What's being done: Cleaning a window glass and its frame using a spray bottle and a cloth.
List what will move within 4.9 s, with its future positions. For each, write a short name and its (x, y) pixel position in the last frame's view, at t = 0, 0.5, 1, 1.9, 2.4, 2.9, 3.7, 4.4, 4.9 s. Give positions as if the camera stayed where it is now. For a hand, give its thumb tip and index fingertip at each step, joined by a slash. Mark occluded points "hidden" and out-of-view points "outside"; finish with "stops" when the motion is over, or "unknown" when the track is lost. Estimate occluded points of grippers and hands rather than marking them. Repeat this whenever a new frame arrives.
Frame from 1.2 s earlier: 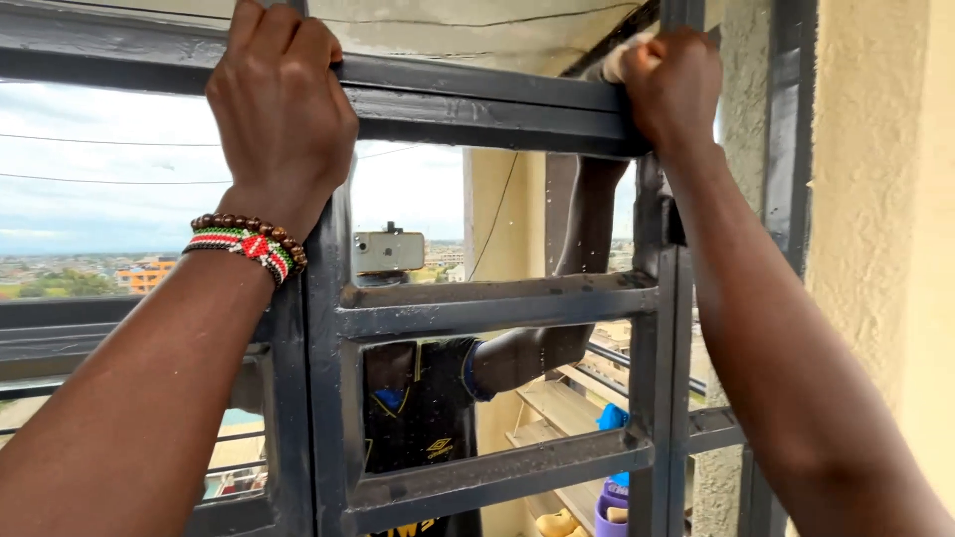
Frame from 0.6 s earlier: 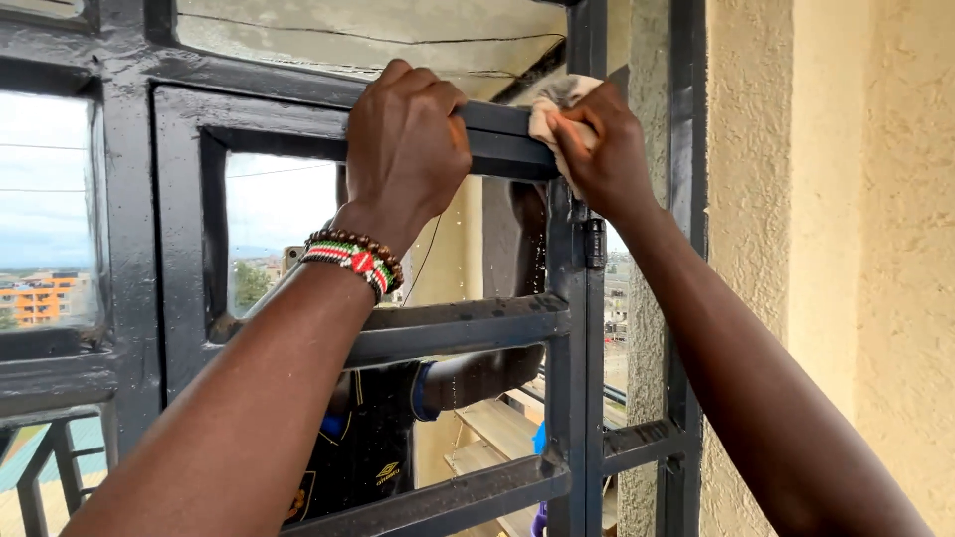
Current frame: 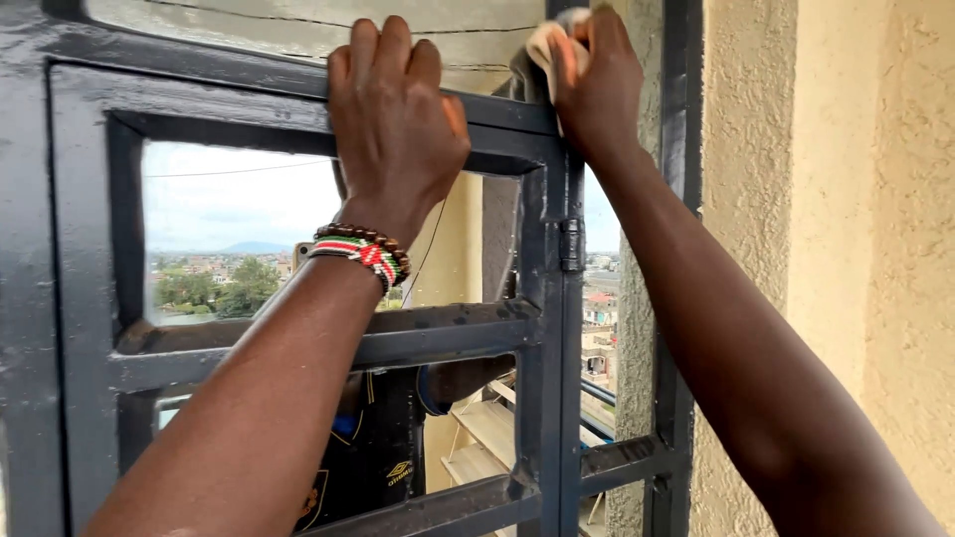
beige cleaning cloth: (558, 48) outside outside (621, 53) (606, 76) (612, 107) (635, 157) (675, 70) (620, 57)
left hand: (433, 86)/(422, 57) (459, 107)/(453, 75) (573, 115)/(571, 101) (590, 94)/(599, 84) (586, 116)/(596, 98) (595, 151)/(591, 114) (664, 201)/(653, 115) (635, 238)/(628, 189) (636, 213)/(625, 193)
right hand: (552, 36)/(576, 40) outside (602, 0)/outside (633, 53)/(626, 43) (614, 82)/(607, 72) (616, 113)/(607, 90) (606, 183)/(607, 162) (664, 82)/(669, 66) (629, 48)/(630, 33)

